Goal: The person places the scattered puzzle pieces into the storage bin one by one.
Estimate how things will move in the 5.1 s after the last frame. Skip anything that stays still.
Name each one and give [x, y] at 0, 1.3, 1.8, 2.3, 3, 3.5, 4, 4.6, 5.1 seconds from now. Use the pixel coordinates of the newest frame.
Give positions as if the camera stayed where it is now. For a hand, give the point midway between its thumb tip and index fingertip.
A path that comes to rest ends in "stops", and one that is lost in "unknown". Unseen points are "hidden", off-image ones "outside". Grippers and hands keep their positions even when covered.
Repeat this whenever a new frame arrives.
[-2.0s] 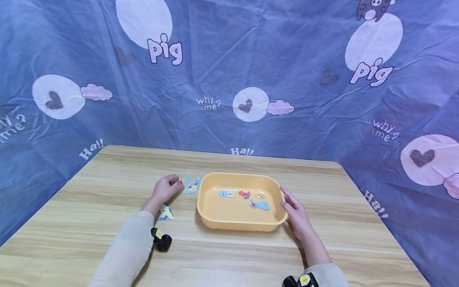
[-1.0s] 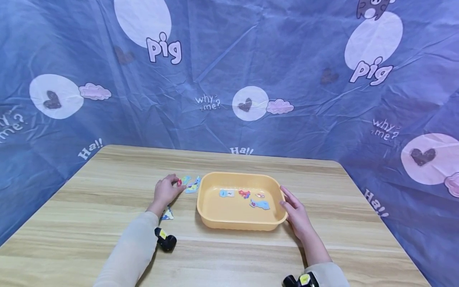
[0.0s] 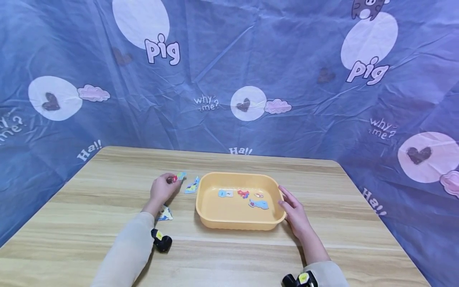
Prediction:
red and teal puzzle piece: [179, 176] [215, 167] [224, 172] [230, 175] [237, 182] [238, 188] [240, 190] [241, 194] [240, 199]
left hand: [180, 179] [216, 170] [225, 174] [232, 178] [239, 185] [241, 190] [243, 193] [243, 197] [243, 201]

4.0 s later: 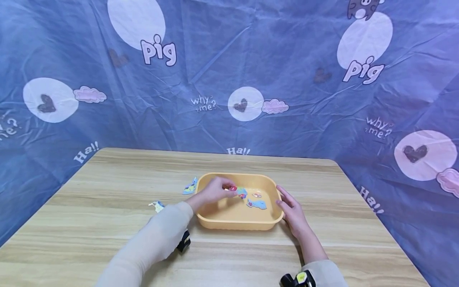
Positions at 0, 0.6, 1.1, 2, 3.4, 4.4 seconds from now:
red and teal puzzle piece: [238, 191] [239, 194] [238, 199] [239, 203] stops
left hand: [241, 193] [241, 197] [241, 201] [240, 206] [204, 170] [193, 183]

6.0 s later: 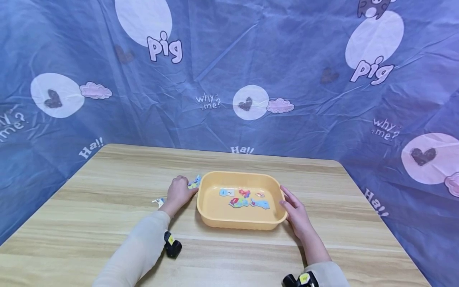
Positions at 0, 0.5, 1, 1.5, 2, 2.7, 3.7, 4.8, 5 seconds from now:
blue and yellow puzzle piece: [194, 184] [194, 184] [192, 181] [189, 175] [190, 171] [198, 164] [222, 168] [250, 191] [252, 194]
left hand: [196, 190] [195, 188] [193, 184] [191, 177] [192, 173] [200, 167] [223, 172] [252, 194] [254, 197]

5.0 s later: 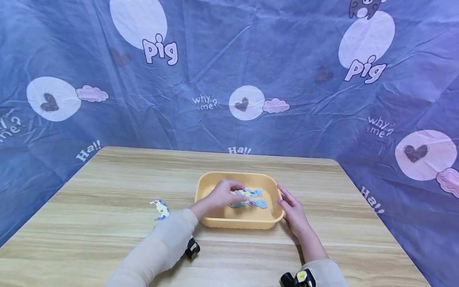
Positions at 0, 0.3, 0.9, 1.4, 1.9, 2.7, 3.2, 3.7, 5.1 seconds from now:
blue and yellow puzzle piece: [249, 193] [251, 198] [254, 206] [258, 208] [260, 214] [262, 217] [258, 216] stops
left hand: [251, 196] [254, 202] [259, 209] [263, 212] [264, 217] [263, 216] [259, 203] [237, 186] [165, 190]

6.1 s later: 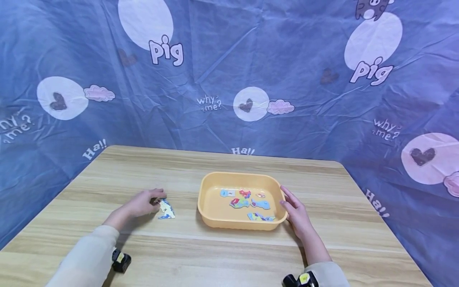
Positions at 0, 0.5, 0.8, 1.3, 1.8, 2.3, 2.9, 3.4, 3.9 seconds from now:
cream and blue puzzle piece: [166, 209] [166, 209] [169, 208] [171, 206] [172, 203] [172, 201] [174, 197] [178, 195] [179, 189]
left hand: [164, 203] [165, 205] [166, 206] [166, 207] [166, 208] [167, 206] [169, 201] [175, 199] [176, 192]

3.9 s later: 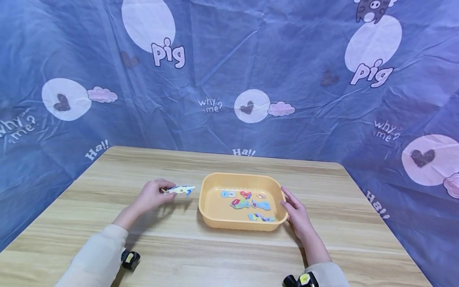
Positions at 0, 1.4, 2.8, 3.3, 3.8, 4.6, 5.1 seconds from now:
cream and blue puzzle piece: [181, 190] [207, 179] [232, 191] [237, 194] [236, 198] [237, 207] [236, 211]
left hand: [178, 193] [206, 181] [232, 192] [237, 195] [237, 200] [237, 208] [235, 213]

